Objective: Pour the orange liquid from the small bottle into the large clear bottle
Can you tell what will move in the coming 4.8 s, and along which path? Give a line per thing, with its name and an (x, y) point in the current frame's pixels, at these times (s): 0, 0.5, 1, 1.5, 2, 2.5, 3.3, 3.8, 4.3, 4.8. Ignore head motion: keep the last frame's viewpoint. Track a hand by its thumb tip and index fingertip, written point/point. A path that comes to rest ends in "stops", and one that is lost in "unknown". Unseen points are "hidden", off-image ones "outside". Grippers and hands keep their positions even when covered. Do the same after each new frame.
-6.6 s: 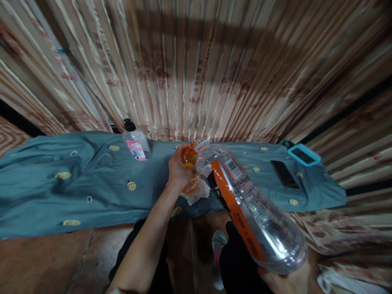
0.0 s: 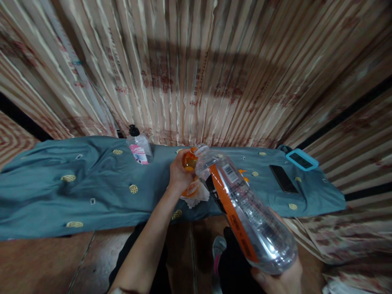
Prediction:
right hand: (253, 260)/(269, 212) (252, 261)/(269, 211) (245, 263)/(268, 212) (247, 262)/(274, 214) (248, 261)/(272, 214) (250, 261)/(272, 216) (249, 263)/(275, 215) (245, 264)/(272, 216) (249, 261)/(269, 213) (250, 260)/(265, 211)

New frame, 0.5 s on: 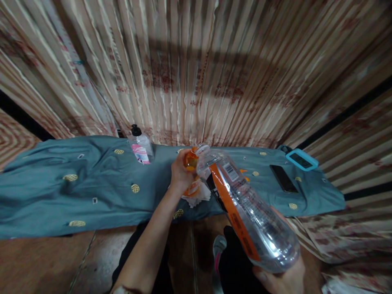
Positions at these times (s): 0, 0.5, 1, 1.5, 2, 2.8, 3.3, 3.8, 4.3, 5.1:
right hand: (255, 259)/(270, 211) (247, 261)/(270, 211) (249, 260)/(275, 213) (251, 259)/(274, 213) (253, 258)/(273, 215) (251, 261)/(276, 214) (247, 262)/(274, 215) (252, 259)/(271, 212) (252, 257)/(266, 210) (250, 255)/(266, 209)

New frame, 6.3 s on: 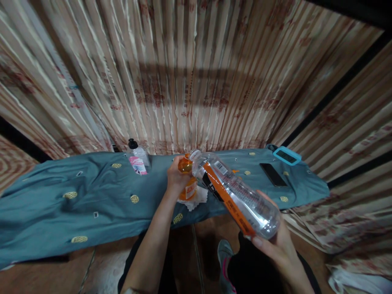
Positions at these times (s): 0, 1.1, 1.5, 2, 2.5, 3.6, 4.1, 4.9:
large clear bottle with orange label: (236, 197) (233, 204) stops
right hand: (251, 233)/(259, 194) (236, 243)/(255, 202) (235, 243)/(253, 203) (233, 254)/(253, 204) (231, 247)/(256, 203) (230, 251)/(255, 206) (229, 250)/(253, 206) (234, 248)/(253, 204)

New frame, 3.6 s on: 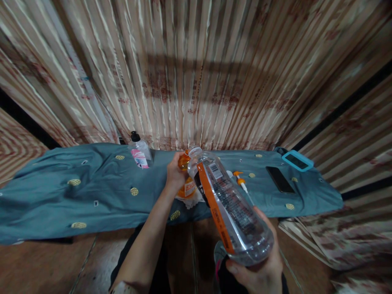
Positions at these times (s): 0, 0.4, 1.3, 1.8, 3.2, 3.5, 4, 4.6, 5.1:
right hand: (224, 257)/(256, 212) (224, 255)/(254, 212) (229, 254)/(255, 210) (231, 256)/(257, 209) (232, 255)/(259, 208) stops

